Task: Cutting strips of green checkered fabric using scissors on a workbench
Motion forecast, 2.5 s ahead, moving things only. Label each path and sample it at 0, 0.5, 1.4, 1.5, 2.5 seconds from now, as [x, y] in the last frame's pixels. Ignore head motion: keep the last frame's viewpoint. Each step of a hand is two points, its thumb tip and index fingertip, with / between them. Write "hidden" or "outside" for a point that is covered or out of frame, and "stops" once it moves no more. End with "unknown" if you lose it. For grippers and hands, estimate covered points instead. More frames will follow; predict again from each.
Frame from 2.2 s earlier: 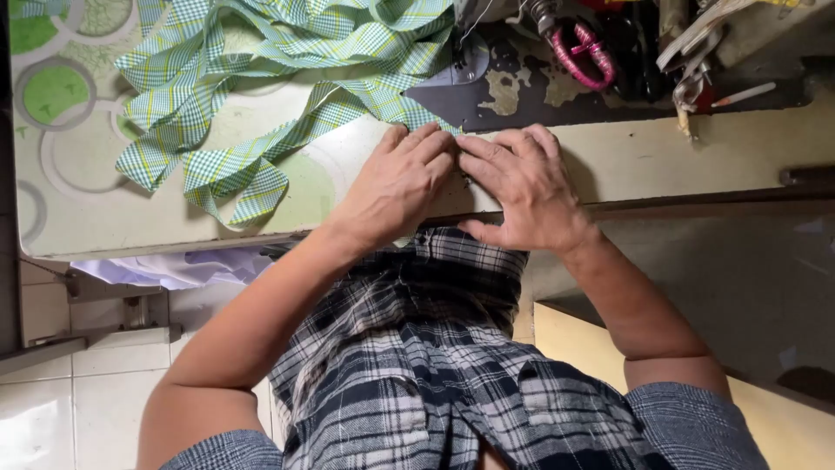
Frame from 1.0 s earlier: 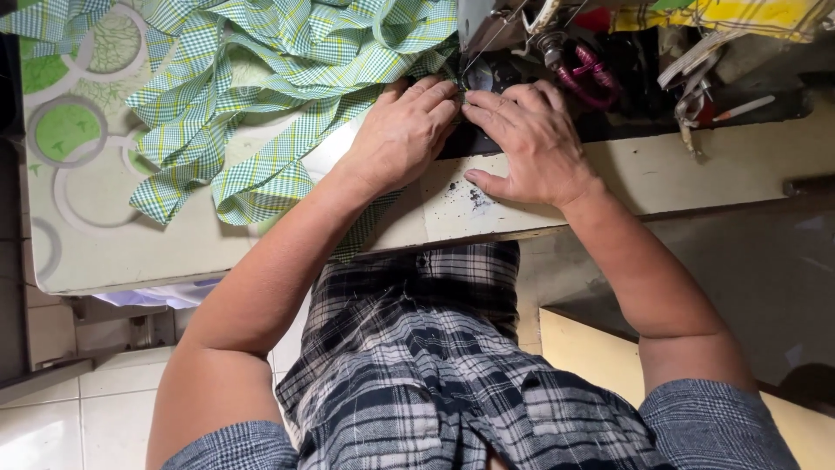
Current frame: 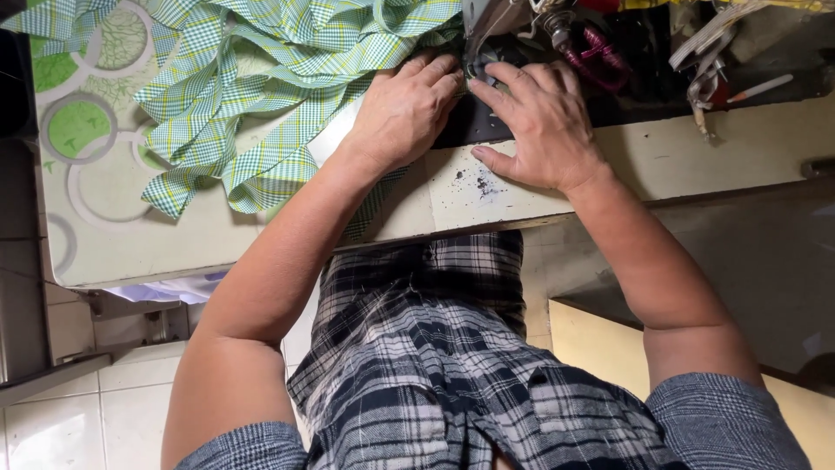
long heaped green checkered fabric strip: [287, 81] [286, 79] [311, 67] [308, 62] [308, 28]
left hand: [458, 99]/[461, 73] [450, 87]/[459, 59] [394, 191]/[391, 153] [399, 198]/[398, 155] [27, 12]/[34, 21]
right hand: [470, 152]/[474, 82] [479, 141]/[492, 91] [452, 170]/[433, 132] [431, 192]/[404, 144] [405, 195]/[398, 195]

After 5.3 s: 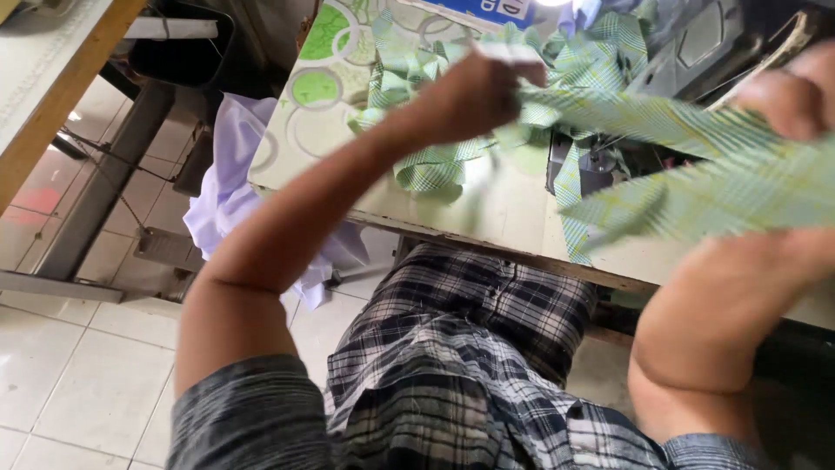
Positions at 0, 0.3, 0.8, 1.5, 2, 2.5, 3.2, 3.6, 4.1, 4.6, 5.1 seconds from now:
long heaped green checkered fabric strip: [535, 72] [535, 72] [535, 72] [535, 72] [535, 72] [507, 96] [530, 83] [486, 86] stops
green checkered fabric strip: [652, 124] [592, 144] [575, 319] [483, 344] [453, 319] [458, 319] [469, 319] [596, 343] [578, 346] [584, 331] [525, 279]
green checkered fabric strip: [705, 196] [616, 167] [588, 325] [508, 351] [477, 331] [487, 331] [494, 340] [592, 349] [579, 354] [585, 359] [517, 339]
left hand: [506, 96]/[545, 60] [237, 57]/[229, 64] [492, 351]/[546, 233] [381, 346]/[383, 344] [328, 278]/[332, 273] [514, 187]/[529, 143] [471, 88]/[479, 83] [611, 329]/[622, 317] [622, 336]/[618, 321] [610, 323]/[609, 296] [539, 232]/[543, 231]

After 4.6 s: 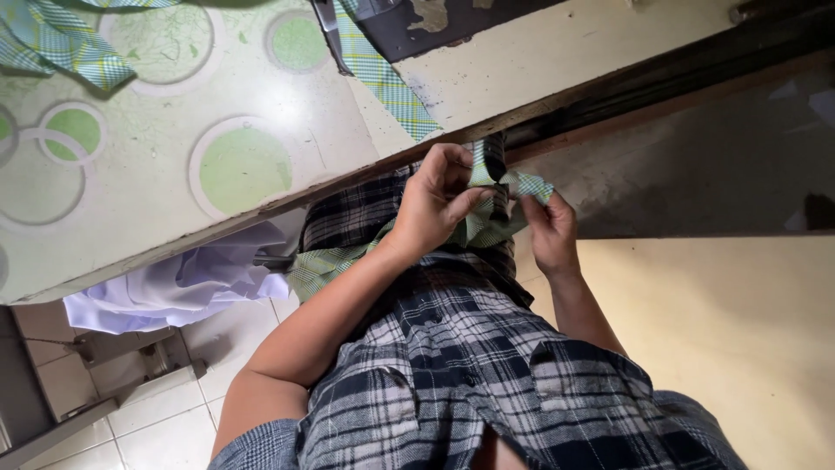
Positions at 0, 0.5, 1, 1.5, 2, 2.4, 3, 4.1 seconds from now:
long heaped green checkered fabric strip: [65, 33] [65, 33] outside outside outside outside [58, 33] outside
green checkered fabric strip: [470, 215] [349, 228] [324, 212] [348, 196] [356, 193] [356, 202] [356, 212] [358, 182]
green checkered fabric strip: [502, 225] [447, 232] [422, 228] stops
left hand: [489, 190]/[474, 161] [327, 164]/[334, 158] [379, 73]/[386, 75] [392, 99]/[379, 73] [394, 98]/[397, 84] [389, 102]/[393, 95] [392, 107]/[392, 102] [384, 67]/[385, 62]
right hand: [522, 195]/[513, 194] [513, 219]/[520, 207] [414, 170]/[409, 122] [416, 160]/[410, 105] [415, 162]/[411, 111] [415, 164]/[411, 111] [420, 165]/[412, 111] [404, 132]/[396, 61]

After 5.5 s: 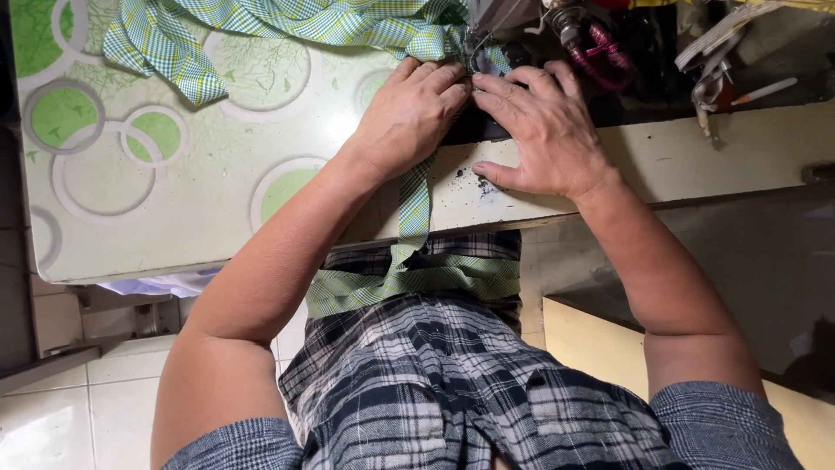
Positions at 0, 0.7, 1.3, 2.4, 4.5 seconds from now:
long heaped green checkered fabric strip: [280, 23] [284, 22] [275, 17] [249, 143] [249, 143]
green checkered fabric strip: [412, 222] [416, 224] [420, 224] [412, 268] [312, 209]
left hand: [461, 103]/[464, 89] [465, 94]/[467, 77] [460, 86]/[463, 61] [479, 202]/[488, 201] [216, 187]/[213, 169]
right hand: [472, 169]/[477, 96] [478, 157]/[477, 86] [477, 152]/[483, 76] [390, 324]/[361, 300] [499, 272]/[502, 268]

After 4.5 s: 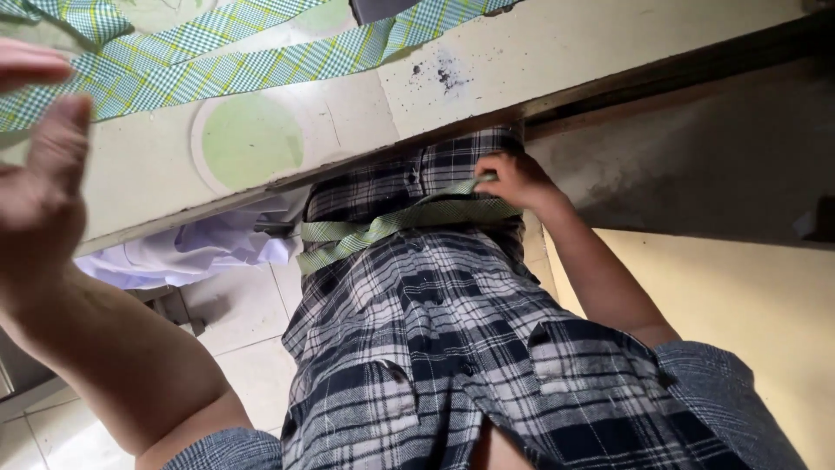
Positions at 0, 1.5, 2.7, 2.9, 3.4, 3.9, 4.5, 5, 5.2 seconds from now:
green checkered fabric strip: [196, 81] [196, 81] [72, 76] [66, 34] [61, 6] [81, 18] [78, 26] stops
green checkered fabric strip: [417, 217] [411, 188] [343, 187] [302, 193] [317, 203] [348, 223] [356, 227] stops
left hand: [72, 85]/[68, 69] [287, 263]/[298, 245] [279, 55]/[267, 59] [215, 20]/[202, 19] [336, 101]/[332, 83] [357, 121]/[351, 94] [361, 115]/[370, 97] [363, 121]/[369, 101] [366, 122]/[370, 100]
right hand: [477, 189]/[480, 184] [569, 128]/[579, 116] [397, 151]/[398, 67] [363, 190]/[347, 103] [387, 178]/[371, 99] [396, 174]/[384, 110] [396, 176]/[382, 108] [404, 174]/[386, 111] [404, 171]/[387, 113]

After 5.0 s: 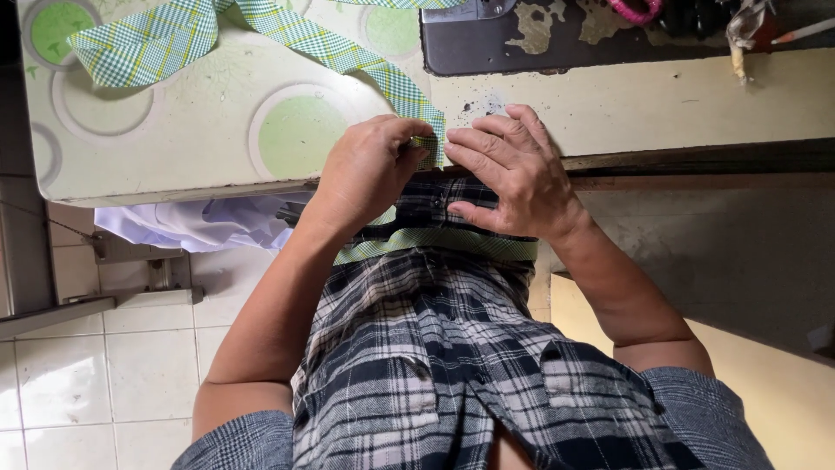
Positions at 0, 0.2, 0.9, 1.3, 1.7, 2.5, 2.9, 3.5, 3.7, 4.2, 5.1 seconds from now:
green checkered fabric strip: [209, 26] [208, 25] [207, 27] [207, 16] [212, 15] [215, 16] [203, 7] [212, 14] [211, 17] [213, 21] [213, 25]
green checkered fabric strip: [385, 244] [385, 244] [385, 243] [406, 237] [383, 211] [386, 192] stops
left hand: [418, 150]/[428, 134] [421, 151]/[429, 133] [424, 152]/[429, 137] [437, 159]/[430, 150] [475, 107]/[470, 87] [483, 52]/[479, 23] [486, 52]/[480, 14] [485, 49]/[482, 11] [486, 50]/[479, 17] [478, 48]/[474, 8] [472, 23]/outside
right hand: [444, 206]/[443, 147] [445, 203]/[442, 149] [443, 200]/[441, 150] [447, 198]/[441, 144] [482, 148]/[479, 87] [496, 90]/[489, 22] [495, 79]/[491, 16] [498, 76]/[494, 11] [497, 75]/[491, 7] [494, 71]/[491, 4] [505, 71]/[507, 21]

